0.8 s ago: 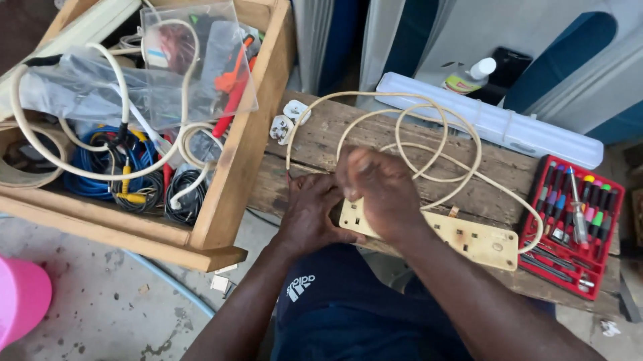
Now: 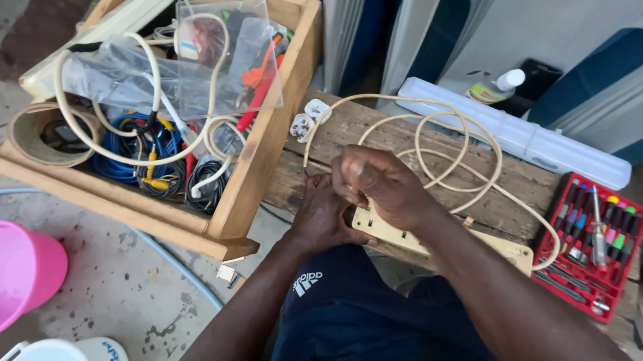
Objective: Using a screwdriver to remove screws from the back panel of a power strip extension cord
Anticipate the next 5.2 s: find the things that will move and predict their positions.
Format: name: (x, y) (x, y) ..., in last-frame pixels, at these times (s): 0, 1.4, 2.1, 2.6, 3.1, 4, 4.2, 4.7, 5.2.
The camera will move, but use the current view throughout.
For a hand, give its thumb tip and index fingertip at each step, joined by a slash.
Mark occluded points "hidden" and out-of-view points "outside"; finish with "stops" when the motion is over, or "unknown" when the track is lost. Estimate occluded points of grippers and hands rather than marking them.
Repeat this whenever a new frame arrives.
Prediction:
cream power strip with cord: (442, 244) (430, 229) (376, 197) (426, 219) (426, 231) (417, 237) (410, 250) (405, 265) (398, 268)
clear-handled tester screwdriver: hidden hidden hidden (490, 204) (578, 224) (577, 244) (579, 279) (534, 306) (515, 300)
left hand: (373, 249)/(362, 202) (380, 211)/(382, 166) (326, 121)/(343, 118) (444, 167)/(417, 150) (441, 179)/(416, 154) (456, 187)/(439, 146) (473, 215)/(482, 163) (464, 247)/(460, 229) (484, 215)/(456, 240)
right hand: (349, 162)/(350, 194) (423, 254)/(439, 210) (388, 232)/(400, 192) (470, 209)/(473, 179) outside/(587, 229) (613, 265)/(582, 228) (634, 314)/(583, 261) (559, 318)/(523, 303) (532, 310)/(499, 311)

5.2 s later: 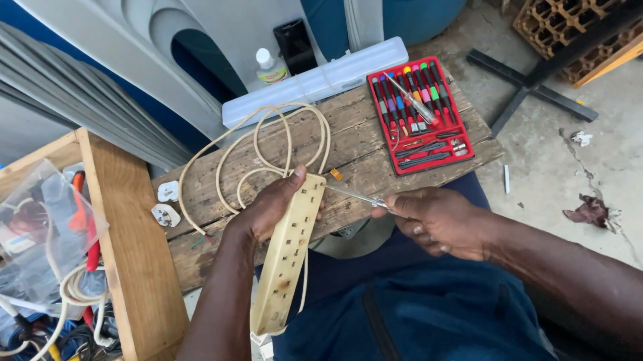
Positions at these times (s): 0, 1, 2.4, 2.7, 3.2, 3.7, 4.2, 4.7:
cream power strip with cord: (288, 254) (289, 264) (298, 259) (278, 261) (279, 259) (280, 264) stops
clear-handled tester screwdriver: (378, 203) (373, 209) (376, 205) (361, 204) (357, 191) (356, 196) (348, 190) (348, 192)
left hand: (305, 167)/(322, 194) (313, 173)/(327, 189) (314, 174)/(323, 187) (311, 177)/(313, 186) (301, 176)/(307, 187) (300, 169)/(309, 184) (296, 167)/(305, 182) (295, 170)/(306, 188)
right hand: (388, 200)/(379, 219) (383, 208)/(375, 226) (383, 201)/(380, 219) (369, 199)/(361, 215) (362, 197)/(362, 195) (366, 186)/(359, 198) (353, 193)/(364, 200) (346, 199)/(362, 192)

